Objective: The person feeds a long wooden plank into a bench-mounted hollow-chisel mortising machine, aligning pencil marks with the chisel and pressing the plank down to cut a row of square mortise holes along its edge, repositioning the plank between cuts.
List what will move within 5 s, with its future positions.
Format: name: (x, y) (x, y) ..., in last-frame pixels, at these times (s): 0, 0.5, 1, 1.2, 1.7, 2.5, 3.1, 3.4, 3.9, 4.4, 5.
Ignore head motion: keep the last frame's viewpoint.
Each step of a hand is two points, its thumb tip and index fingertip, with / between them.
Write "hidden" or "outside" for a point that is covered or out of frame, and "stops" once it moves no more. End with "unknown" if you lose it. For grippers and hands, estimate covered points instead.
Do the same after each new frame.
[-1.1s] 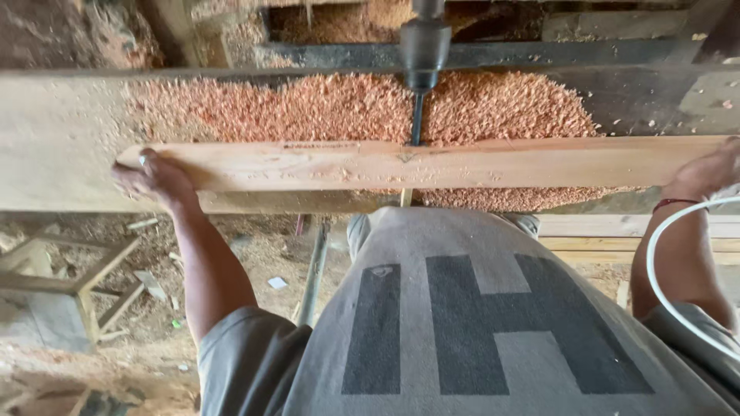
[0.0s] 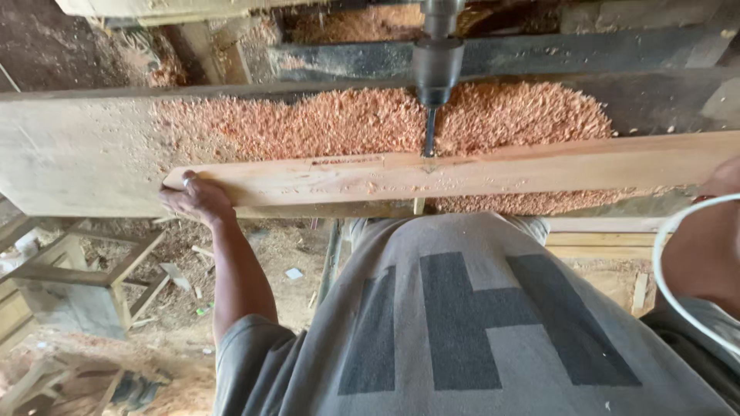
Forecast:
long wooden plank: (474, 172) (463, 174) (435, 173) (415, 172) (414, 170) (462, 168) (418, 170) (447, 166) (457, 164) (421, 165) (402, 193)
left hand: (184, 169)/(168, 178) (166, 162)/(144, 171) (114, 149)/(108, 147) (98, 159)/(96, 155) (94, 146)/(90, 148) (151, 155)/(140, 156) (96, 158)/(100, 155) (128, 152)/(122, 158) (144, 145)/(137, 148) (87, 147)/(93, 145) (95, 174)/(99, 173)

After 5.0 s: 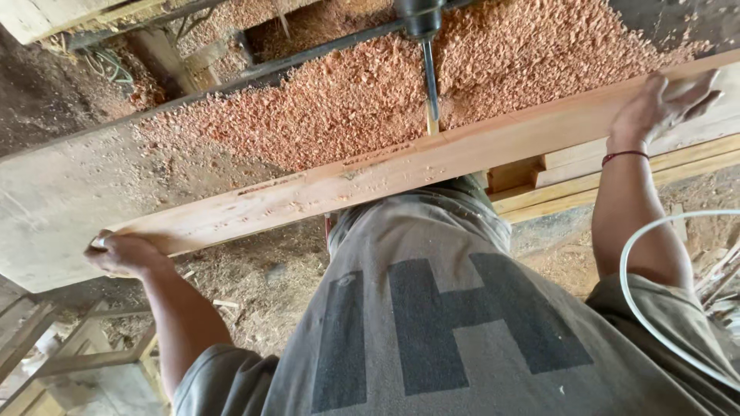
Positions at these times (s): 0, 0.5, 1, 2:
long wooden plank: (407, 168) (401, 167) (388, 164) (387, 164)
left hand: (92, 234)/(96, 233) (301, 186)/(284, 175) (295, 179)/(276, 172) (294, 181)/(276, 174)
right hand: (669, 73)/outside (591, 100)/(593, 91) stops

